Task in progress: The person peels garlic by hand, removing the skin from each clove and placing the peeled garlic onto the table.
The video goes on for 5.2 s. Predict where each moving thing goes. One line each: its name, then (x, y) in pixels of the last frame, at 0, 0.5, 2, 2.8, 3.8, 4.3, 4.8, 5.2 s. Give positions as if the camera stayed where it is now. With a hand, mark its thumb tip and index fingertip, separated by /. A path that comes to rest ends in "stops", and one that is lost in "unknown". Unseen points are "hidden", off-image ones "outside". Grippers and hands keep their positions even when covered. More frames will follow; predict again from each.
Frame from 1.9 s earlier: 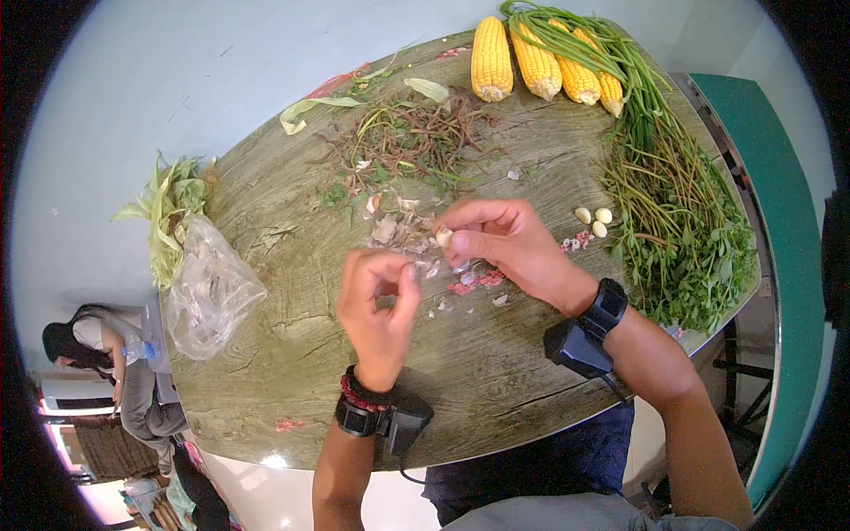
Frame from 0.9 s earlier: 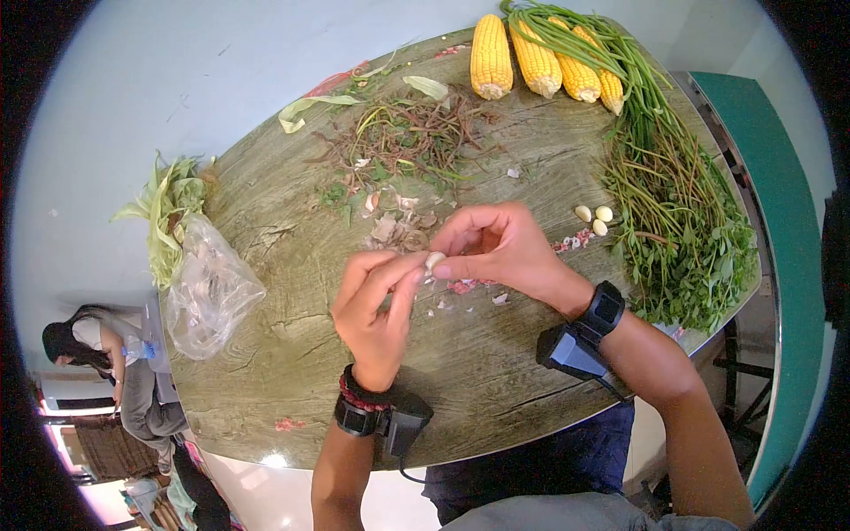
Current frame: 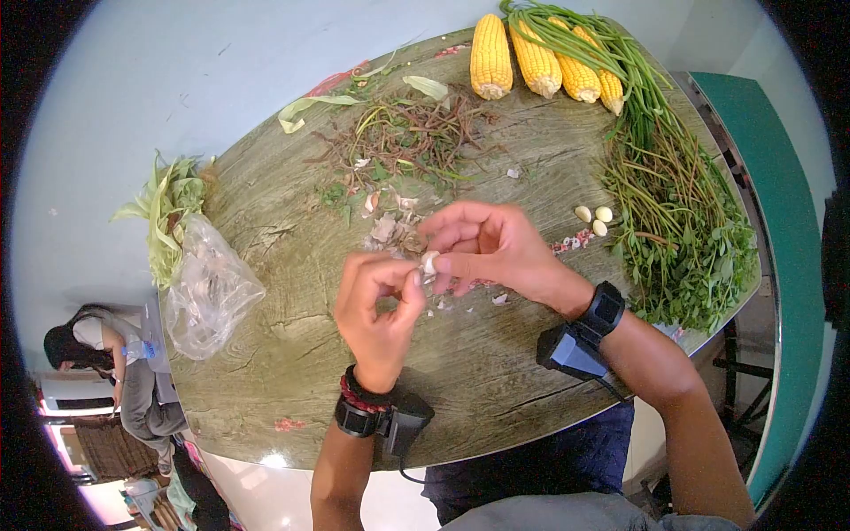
left hand: (415, 272)/(409, 269) (406, 273)/(397, 274) (414, 288)/(406, 286) (418, 270)/(417, 295) (426, 280)/(418, 261) (432, 281)/(413, 263) (424, 275)/(414, 253) (423, 271)/(422, 267)
right hand: (439, 269)/(423, 238) (440, 289)/(421, 252) (443, 265)/(433, 253) (438, 292)/(424, 269) (439, 266)/(431, 267) (442, 267)/(430, 261) (442, 272)/(432, 257) (438, 278)/(435, 263)

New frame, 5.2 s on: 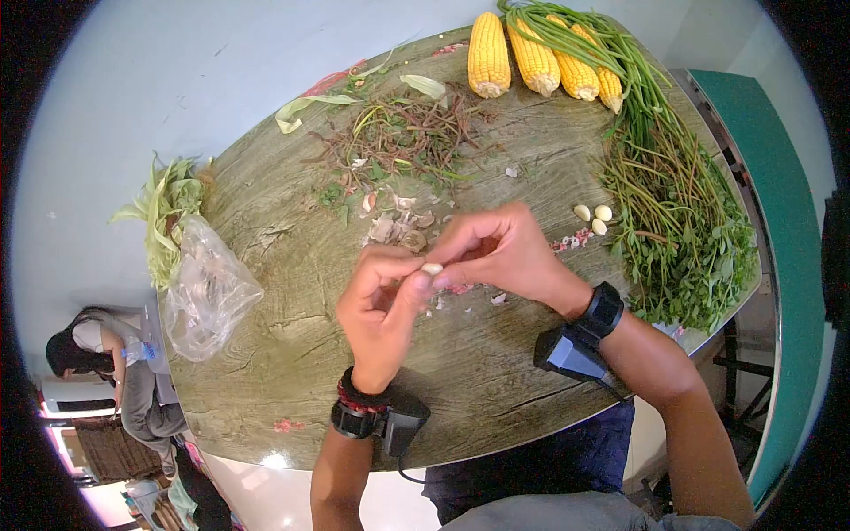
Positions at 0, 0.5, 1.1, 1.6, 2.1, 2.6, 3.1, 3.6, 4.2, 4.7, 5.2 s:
left hand: (421, 271)/(420, 267) (407, 270)/(417, 263) (427, 279)/(423, 267) (415, 271)/(415, 265) (419, 274)/(412, 253) (421, 280)/(413, 262) (416, 282)/(412, 270) (423, 279)/(416, 291) (402, 275)/(426, 298) (420, 276)/(424, 288) (418, 279)/(424, 288)
right hand: (435, 279)/(432, 263) (437, 275)/(432, 260) (436, 268)/(426, 250) (436, 273)/(419, 253) (439, 263)/(428, 246) (437, 272)/(430, 261) (438, 270)/(434, 267) (438, 278)/(436, 269) (441, 292)/(436, 273) (439, 284)/(431, 263) (441, 297)/(435, 278)

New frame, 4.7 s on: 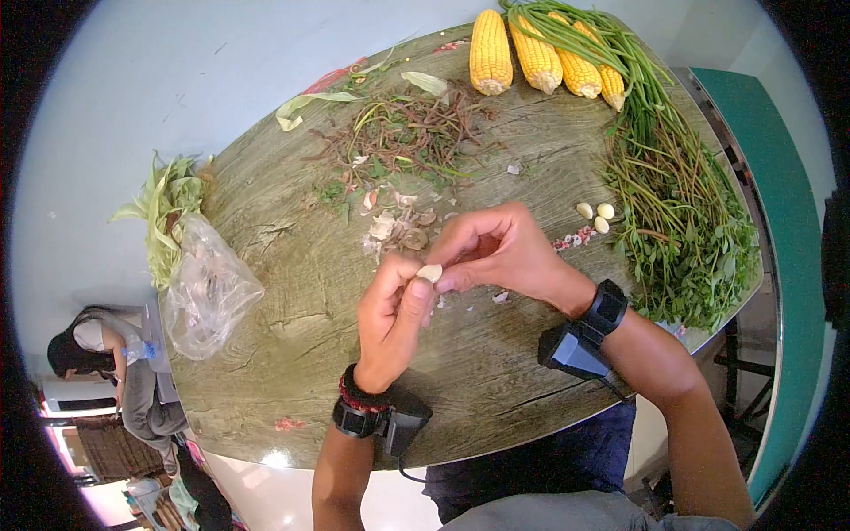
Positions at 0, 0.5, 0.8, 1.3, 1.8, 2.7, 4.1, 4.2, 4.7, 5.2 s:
small pale garlic clove: (429, 273) (430, 282) (426, 279) (428, 269) (424, 272) hidden (587, 224) stops
garlic clove with papery skin: hidden hidden hidden hidden hidden hidden (391, 240) (388, 244) (405, 244) (411, 254)
left hand: (421, 274)/(426, 287) (419, 277)/(426, 286) (403, 266)/(423, 278) (416, 264)/(421, 261) (408, 259)/(422, 265) (423, 266)/(426, 273) (393, 254)/(380, 238) (387, 254)/(376, 238) (406, 256)/(395, 238) (409, 264)/(396, 242)
right hand: (440, 282)/(432, 262) (442, 295)/(437, 277) (442, 294)/(434, 276) (438, 284)/(435, 264) (439, 279)/(437, 264) (436, 271)/(435, 260) (425, 267)/(415, 230) (408, 262)/(389, 228) (419, 257)/(411, 236) (425, 263)/(418, 245)

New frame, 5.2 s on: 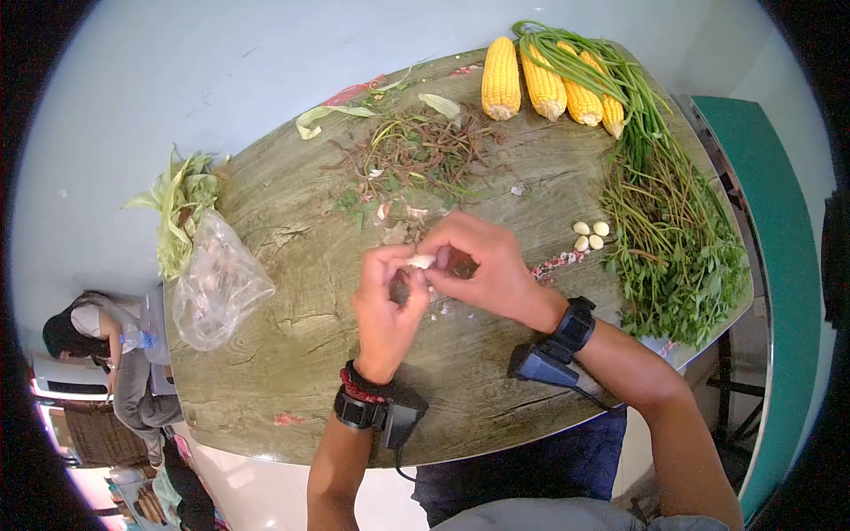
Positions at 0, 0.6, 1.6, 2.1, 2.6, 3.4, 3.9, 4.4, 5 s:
left hand: (418, 271)/(408, 250) (421, 268)/(414, 246) (408, 270)/(399, 268) (408, 264)/(401, 243) (422, 272)/(414, 252) (417, 268)/(417, 255) (406, 265)/(402, 264) (399, 258)/(394, 252) (423, 272)/(410, 257)

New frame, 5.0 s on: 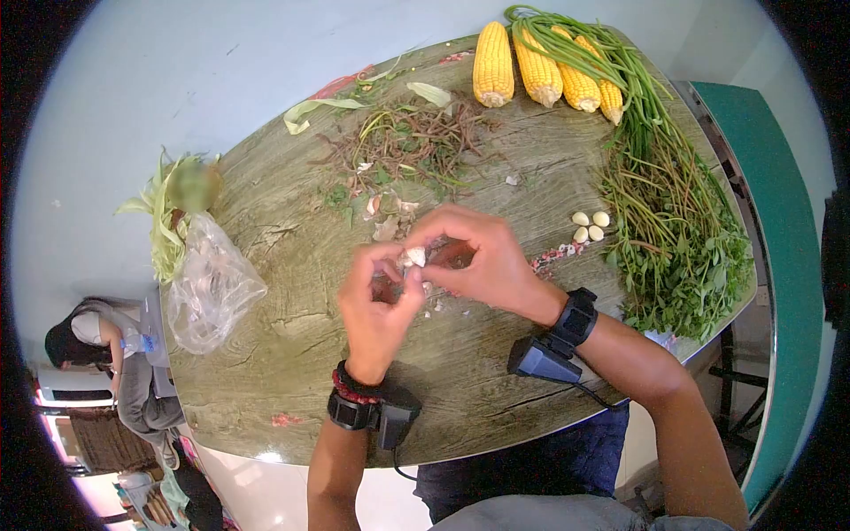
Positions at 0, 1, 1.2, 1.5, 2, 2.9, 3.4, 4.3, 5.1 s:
garlic clove with papery skin: (414, 256) (410, 264) (413, 254) (414, 245) (415, 261) (418, 266) (420, 234) (408, 261) (424, 247)
left hand: (414, 269)/(400, 253) (387, 257)/(388, 255) (381, 255)/(382, 247) (398, 262)/(384, 241) (412, 274)/(393, 251) (409, 275)/(394, 251) (384, 255)/(390, 248) (391, 258)/(394, 266) (393, 267)/(388, 233)
right hand: (426, 268)/(411, 241) (423, 275)/(405, 255) (422, 267)/(406, 243) (424, 254)/(406, 224) (418, 275)/(412, 253) (422, 283)/(414, 258) (428, 240)/(411, 226) (418, 277)/(410, 254) (421, 257)/(413, 240)

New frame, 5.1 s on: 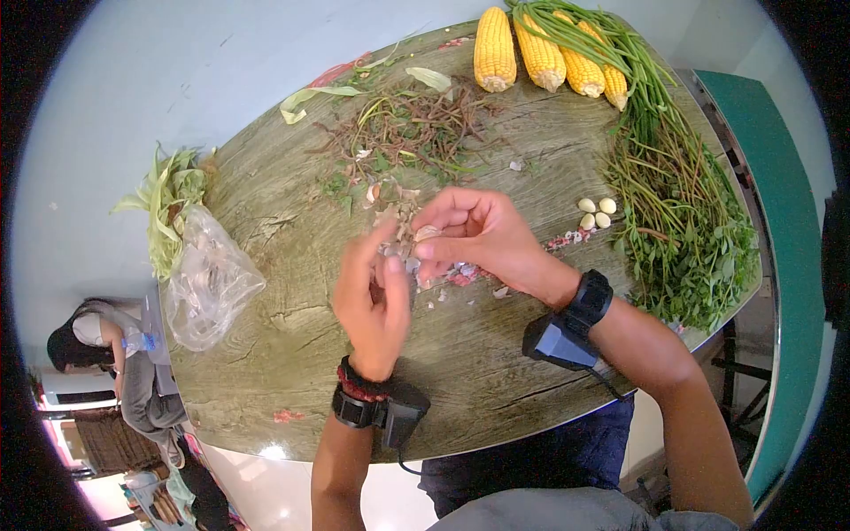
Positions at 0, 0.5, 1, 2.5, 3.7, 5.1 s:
garlic clove with papery skin: (426, 235) (419, 239) (411, 240) (413, 250) (418, 238) (423, 244)
left hand: (394, 256)/(389, 221) (409, 259)/(400, 227) (405, 256)/(397, 231) (398, 259)/(391, 256) (406, 259)/(397, 236) (406, 260)/(410, 242)
right hand: (423, 245)/(415, 228) (427, 225)/(403, 229) (425, 238)/(403, 237) (423, 259)/(410, 240) (423, 252)/(417, 229) (429, 244)/(435, 238)

